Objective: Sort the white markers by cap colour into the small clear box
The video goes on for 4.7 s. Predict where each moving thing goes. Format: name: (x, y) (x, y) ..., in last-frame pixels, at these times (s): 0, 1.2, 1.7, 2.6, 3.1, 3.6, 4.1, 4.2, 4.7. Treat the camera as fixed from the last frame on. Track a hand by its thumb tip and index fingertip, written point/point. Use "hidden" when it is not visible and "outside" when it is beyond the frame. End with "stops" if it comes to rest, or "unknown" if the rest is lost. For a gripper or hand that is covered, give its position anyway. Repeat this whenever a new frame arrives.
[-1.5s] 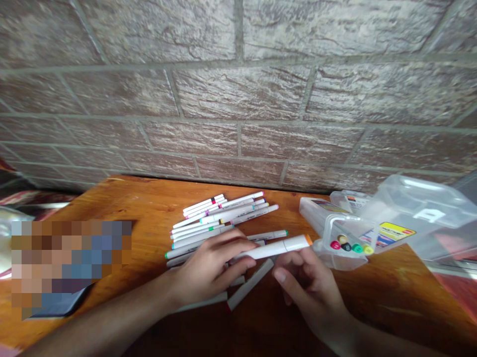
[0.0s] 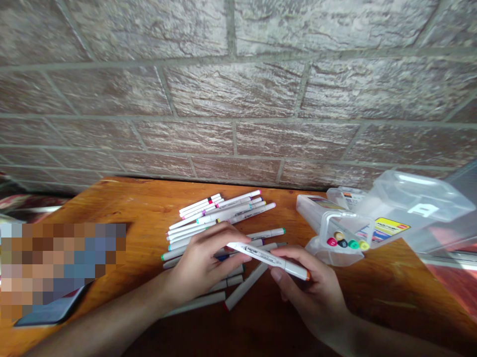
white marker with orange cap: (269, 260) (263, 254) (303, 253) (387, 251) (363, 245) (351, 240) (348, 238) (347, 237) (343, 235)
left hand: (248, 256)/(252, 244) (242, 249)/(245, 238) (251, 240)/(252, 227) (330, 253)/(330, 210) (332, 252)/(334, 210) stops
right hand: (273, 268)/(268, 258) (296, 271)/(291, 268) unknown

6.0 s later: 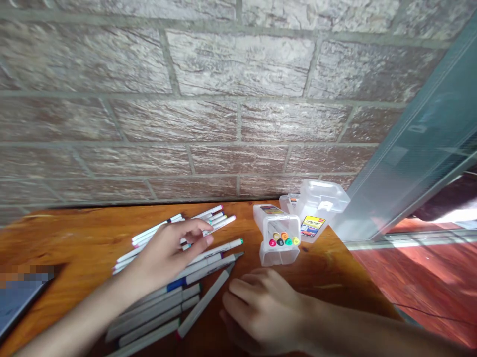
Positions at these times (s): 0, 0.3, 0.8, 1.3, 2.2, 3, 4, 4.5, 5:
white marker with pale pink cap: hidden hidden hidden hidden (200, 230) (194, 200) (205, 251) (206, 250) (207, 254)
left hand: (213, 237)/(212, 237) (190, 233)/(180, 249) (200, 253)/(201, 259) (193, 244)/(196, 248) (199, 243)/(201, 241) (179, 220)/(180, 221) (183, 239)/(183, 245) (177, 247)/(190, 244) (185, 252)/(190, 252)
right hand: (223, 311)/(235, 316) (198, 320)/(208, 330) (207, 323)/(221, 335) (207, 328)/(221, 340) (203, 329)/(215, 342) (211, 300)/(208, 303) (220, 256)/(219, 254) (226, 246)/(224, 249) (225, 255)/(223, 251)

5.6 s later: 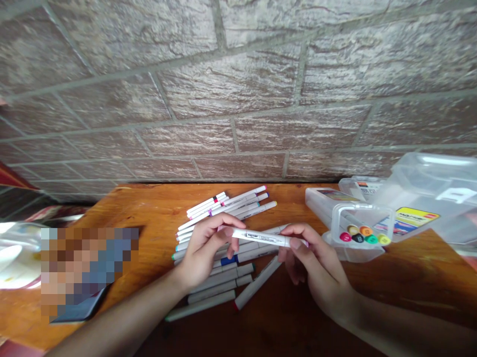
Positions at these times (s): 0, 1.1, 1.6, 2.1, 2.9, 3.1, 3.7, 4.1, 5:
left hand: (234, 228)/(244, 229) (236, 224)/(246, 228) (242, 227)/(243, 232) (243, 233)/(243, 231) (241, 230)/(240, 238) (240, 228)/(242, 236) (241, 230)/(242, 236) stops
right hand: (290, 236)/(281, 240) (288, 233)/(282, 238) (285, 239)/(280, 241) (284, 244)/(280, 241) (284, 239)/(280, 244) (286, 239)/(281, 244) (286, 241)/(281, 245) stops

